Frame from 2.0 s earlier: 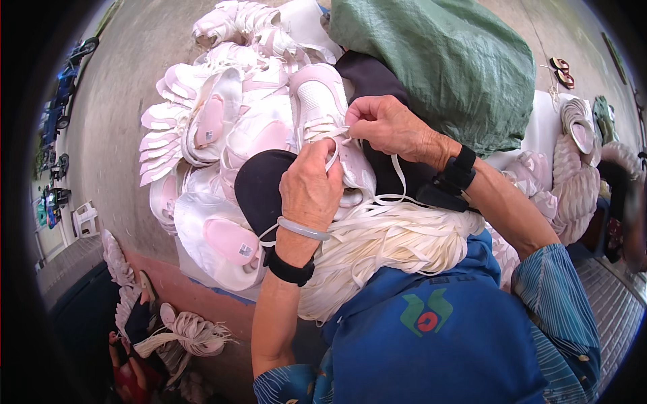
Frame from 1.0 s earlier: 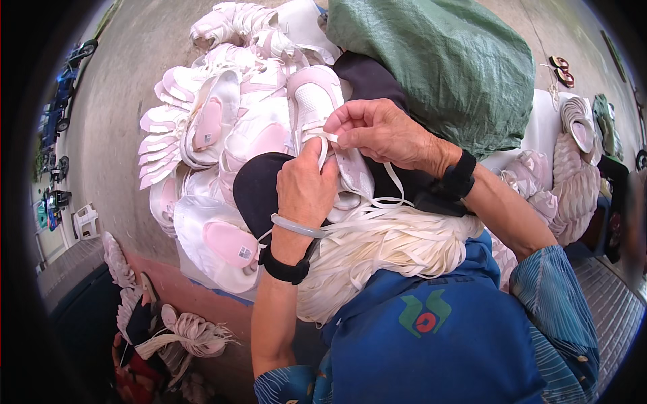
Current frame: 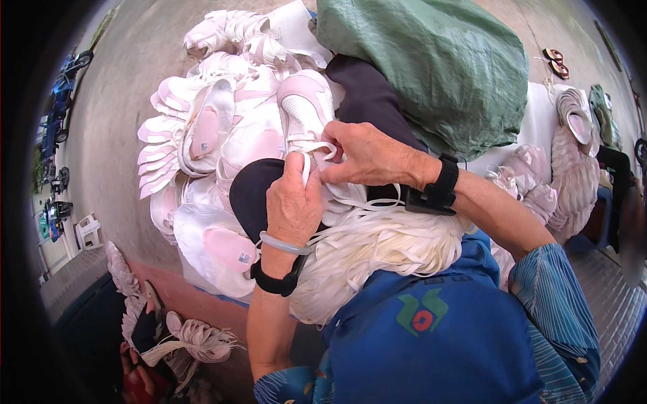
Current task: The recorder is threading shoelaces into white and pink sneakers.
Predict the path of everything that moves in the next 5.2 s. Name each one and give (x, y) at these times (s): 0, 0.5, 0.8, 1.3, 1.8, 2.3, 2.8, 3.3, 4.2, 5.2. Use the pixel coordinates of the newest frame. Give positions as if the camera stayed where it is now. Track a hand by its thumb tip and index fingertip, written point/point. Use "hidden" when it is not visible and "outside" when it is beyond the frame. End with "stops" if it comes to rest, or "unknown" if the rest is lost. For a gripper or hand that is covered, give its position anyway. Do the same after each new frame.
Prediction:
white shoelace: (314, 149) (305, 154) (311, 150) (305, 146) (308, 146) (303, 155) (299, 150) (294, 166) (312, 145) (318, 142)
left hand: (316, 173)/(305, 165) (312, 175)/(301, 169) (306, 179)/(299, 177) (301, 159)/(295, 159) (311, 162)/(300, 160) (285, 177)/(280, 170) (295, 172)/(285, 171) (248, 200)/(242, 201) (310, 156)/(302, 145) (320, 155)/(312, 145)
right hand: (327, 173)/(335, 150) (329, 175)/(334, 150) (345, 159)/(340, 141) (325, 148)/(330, 138) (332, 142)/(339, 147) (331, 165)/(326, 154) (336, 163)/(334, 151) (337, 154)/(331, 142) (340, 158)/(341, 134) (340, 160)/(340, 139)

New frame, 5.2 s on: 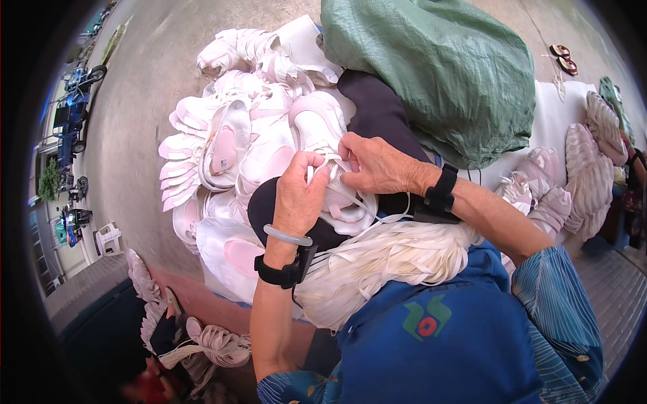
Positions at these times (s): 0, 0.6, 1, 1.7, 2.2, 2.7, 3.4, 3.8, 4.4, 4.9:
white shoelace: (328, 162) (333, 160) (328, 157) (329, 158) (325, 155) (310, 162) (316, 173) (304, 185) (300, 189) (321, 164)
left hand: (330, 174)/(322, 164) (338, 167)/(333, 158) (331, 169)/(332, 157) (336, 162)/(327, 155) (328, 158)/(320, 146) (303, 179)/(292, 172) (308, 194)/(302, 195) (275, 208)/(269, 211) (260, 222)/(255, 225) (314, 183)/(302, 183)
right hand: (349, 178)/(348, 157) (350, 182)/(354, 159) (344, 180)/(352, 152) (344, 165)/(340, 152) (342, 170)/(339, 159) (336, 163)/(338, 158) (340, 168)/(342, 160) (334, 171)/(342, 166) (335, 176)/(335, 171) (357, 176)/(357, 160)

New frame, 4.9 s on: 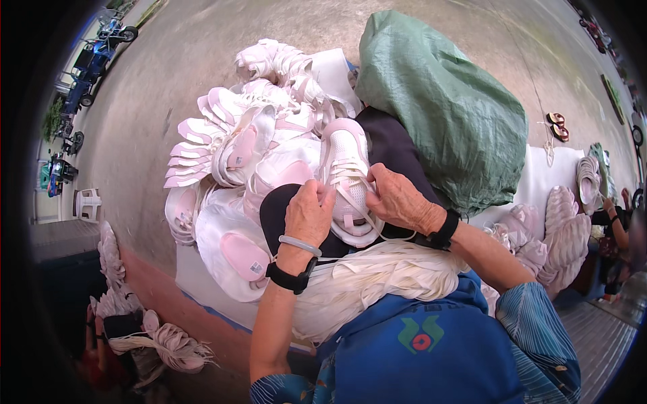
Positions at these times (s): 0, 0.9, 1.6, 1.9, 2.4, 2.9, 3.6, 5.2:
white shoelace: (344, 177) (342, 183) (337, 181) (336, 186) (332, 191) (339, 183) (342, 186) (341, 195)
left hand: (333, 192)/(321, 190) (335, 189)/(320, 191) (318, 187)/(312, 194) (314, 188)/(307, 188) (341, 225)/(351, 230) (350, 207)/(351, 215) (341, 208)/(355, 211) (345, 227)/(359, 221)
right hand: (372, 194)/(375, 180) (371, 201)/(355, 186) (373, 192)/(353, 181) (377, 199)/(362, 181) (372, 204)/(356, 187) (374, 194)/(371, 176) (380, 196)/(377, 188) (361, 232)/(369, 218)

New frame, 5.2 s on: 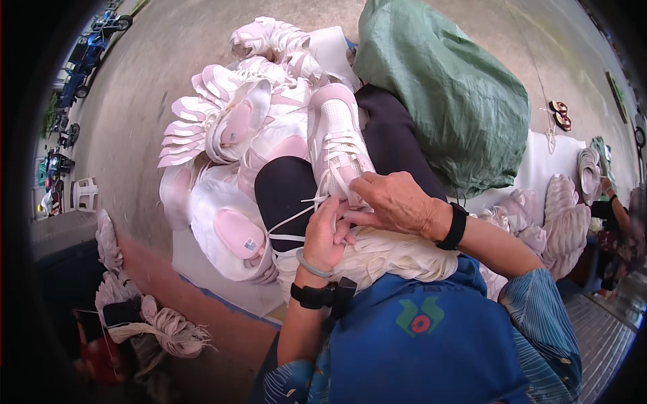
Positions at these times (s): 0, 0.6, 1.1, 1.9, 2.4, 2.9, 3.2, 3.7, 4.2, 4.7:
left hand: (340, 203)/(354, 197) (314, 179)/(304, 169) (297, 173)/(296, 174) (332, 202)/(342, 202) (333, 200)/(335, 205) (351, 196)/(360, 188) (341, 189)/(359, 190) (328, 194)/(351, 193) (320, 193)/(351, 192) (249, 219)/(268, 218)
right hand: (357, 208)/(365, 194) (353, 202)/(353, 195) (363, 189)/(366, 180) (365, 179)/(378, 171) (379, 189)/(388, 182) (388, 182)/(391, 172) (382, 180)/(388, 168) (413, 205)/(419, 204) (433, 163)/(434, 158) (391, 181)/(394, 170)

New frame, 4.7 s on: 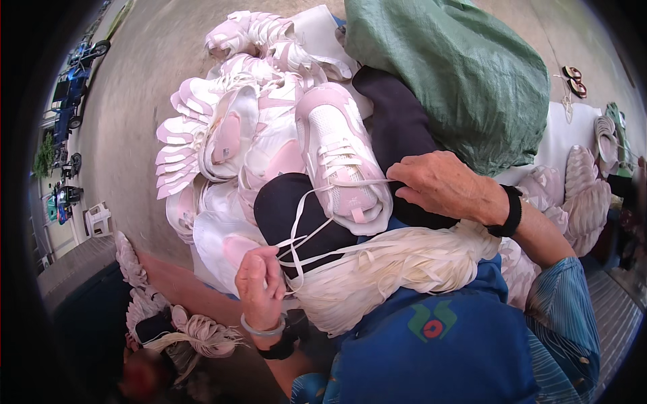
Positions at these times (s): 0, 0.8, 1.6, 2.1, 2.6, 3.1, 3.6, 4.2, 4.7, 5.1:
white and pink sneaker: (340, 160) (340, 160) (338, 159) (351, 108) (339, 145) (326, 161) (331, 173) (328, 182) stops
white shoelace: (330, 186) (304, 255) (242, 394) outside outside outside (290, 283) (288, 272) (299, 239) (307, 228)
left hand: (253, 259)/(274, 252) (326, 252)/(337, 235) (353, 189)/(364, 190) (377, 183)/(376, 166) (317, 169)/(315, 149) (240, 162)/(245, 132) (324, 192)/(339, 172) (242, 281)/(253, 249) (300, 270)/(299, 267) (331, 271)/(336, 263)
right hand: (403, 195)/(406, 181) (391, 58)/(333, 81) unknown

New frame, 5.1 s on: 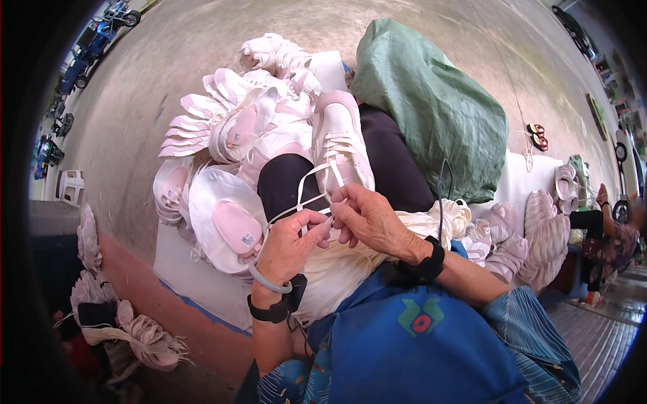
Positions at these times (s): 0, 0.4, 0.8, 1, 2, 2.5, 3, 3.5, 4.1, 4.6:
white shoelace: (313, 182) (297, 193) (294, 181) (310, 173) (315, 166) (324, 160) (325, 163) (318, 173) stops
left hand: (326, 225)/(329, 223) (149, 195)/(158, 190) (145, 203)/(153, 194) (268, 171)/(271, 167) (327, 173)/(323, 175) (330, 175)/(327, 173) (329, 173)/(326, 171) (330, 190)/(321, 190) (332, 183)/(350, 186) (329, 171)/(344, 165)
right hand: (335, 206)/(333, 209) (358, 197)/(348, 207) (361, 184)/(349, 196) (357, 179)/(346, 192) (360, 191)/(353, 206) (358, 193)/(353, 209) (359, 191)/(353, 207) (358, 191)/(353, 206) (362, 190)/(360, 209) (361, 166)/(356, 169)

